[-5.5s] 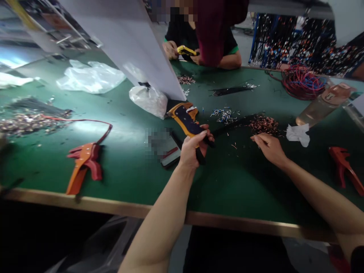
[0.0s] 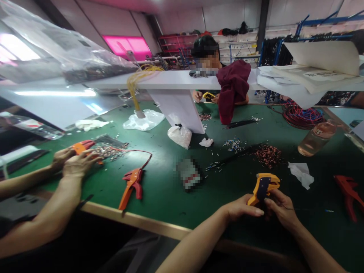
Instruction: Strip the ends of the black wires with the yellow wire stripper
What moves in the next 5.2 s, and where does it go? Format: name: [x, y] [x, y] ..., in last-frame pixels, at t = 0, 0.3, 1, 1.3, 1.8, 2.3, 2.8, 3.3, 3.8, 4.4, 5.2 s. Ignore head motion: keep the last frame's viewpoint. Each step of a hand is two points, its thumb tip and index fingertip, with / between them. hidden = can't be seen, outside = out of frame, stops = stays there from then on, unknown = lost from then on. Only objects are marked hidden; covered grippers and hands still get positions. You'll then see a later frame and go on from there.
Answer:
yellow and navy wire stripper: [262, 190] [250, 181] [242, 186] [242, 187] [245, 190] [239, 184] [234, 179] [235, 180] [243, 185] [242, 187] [239, 186]
thin black wire with blue tip: [293, 202] [293, 197] [291, 199] [289, 200] [294, 195] [288, 208] [290, 212] [287, 217] [286, 224] stops
left hand: [263, 216]/[269, 212] [256, 204]/[262, 196] [247, 208]/[253, 201] [248, 208]/[253, 198] [250, 214]/[255, 202] [245, 207]/[255, 191] [241, 201]/[248, 185] [242, 201]/[248, 185] [251, 210]/[256, 191] [251, 205]/[253, 196] [251, 198]/[243, 206]
right hand: [264, 198]/[261, 193] [278, 185]/[270, 179] [279, 190]/[268, 193] [273, 193]/[264, 196] [284, 188]/[275, 193] [264, 195]/[257, 195] [268, 197]/[262, 195] [268, 195]/[261, 194] [268, 197]/[262, 193] [266, 199]/[259, 197] [266, 201]/[260, 197]

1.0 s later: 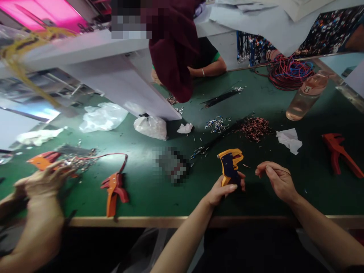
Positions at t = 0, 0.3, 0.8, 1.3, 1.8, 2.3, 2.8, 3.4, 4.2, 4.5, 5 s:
yellow and navy wire stripper: [229, 168] [229, 168] [232, 170] [224, 167] [218, 163] [221, 163] [230, 167] [229, 168] [226, 168] [224, 165] [234, 173]
thin black wire with blue tip: [278, 172] [277, 174] [281, 168] [275, 180] [277, 184] [274, 190] [273, 197] [272, 199] [274, 199] [280, 163] [276, 160]
left hand: [235, 188]/[242, 178] [235, 188]/[242, 176] [239, 194]/[245, 179] [231, 190]/[243, 169] [227, 183]/[235, 165] [230, 182]/[236, 164] [239, 189]/[244, 168] [239, 185]/[242, 174] [239, 178]/[233, 185] [230, 185]/[240, 173] [237, 198]/[248, 185]
right hand: [265, 166]/[255, 170] [259, 170]/[251, 174] [270, 162]/[262, 168] [251, 173]/[245, 174] [255, 173]/[249, 173] [255, 172]/[248, 172] [255, 173]/[247, 172] [253, 177]/[245, 177] [253, 179]/[245, 178] [269, 161]/[262, 163] [268, 158]/[261, 163]

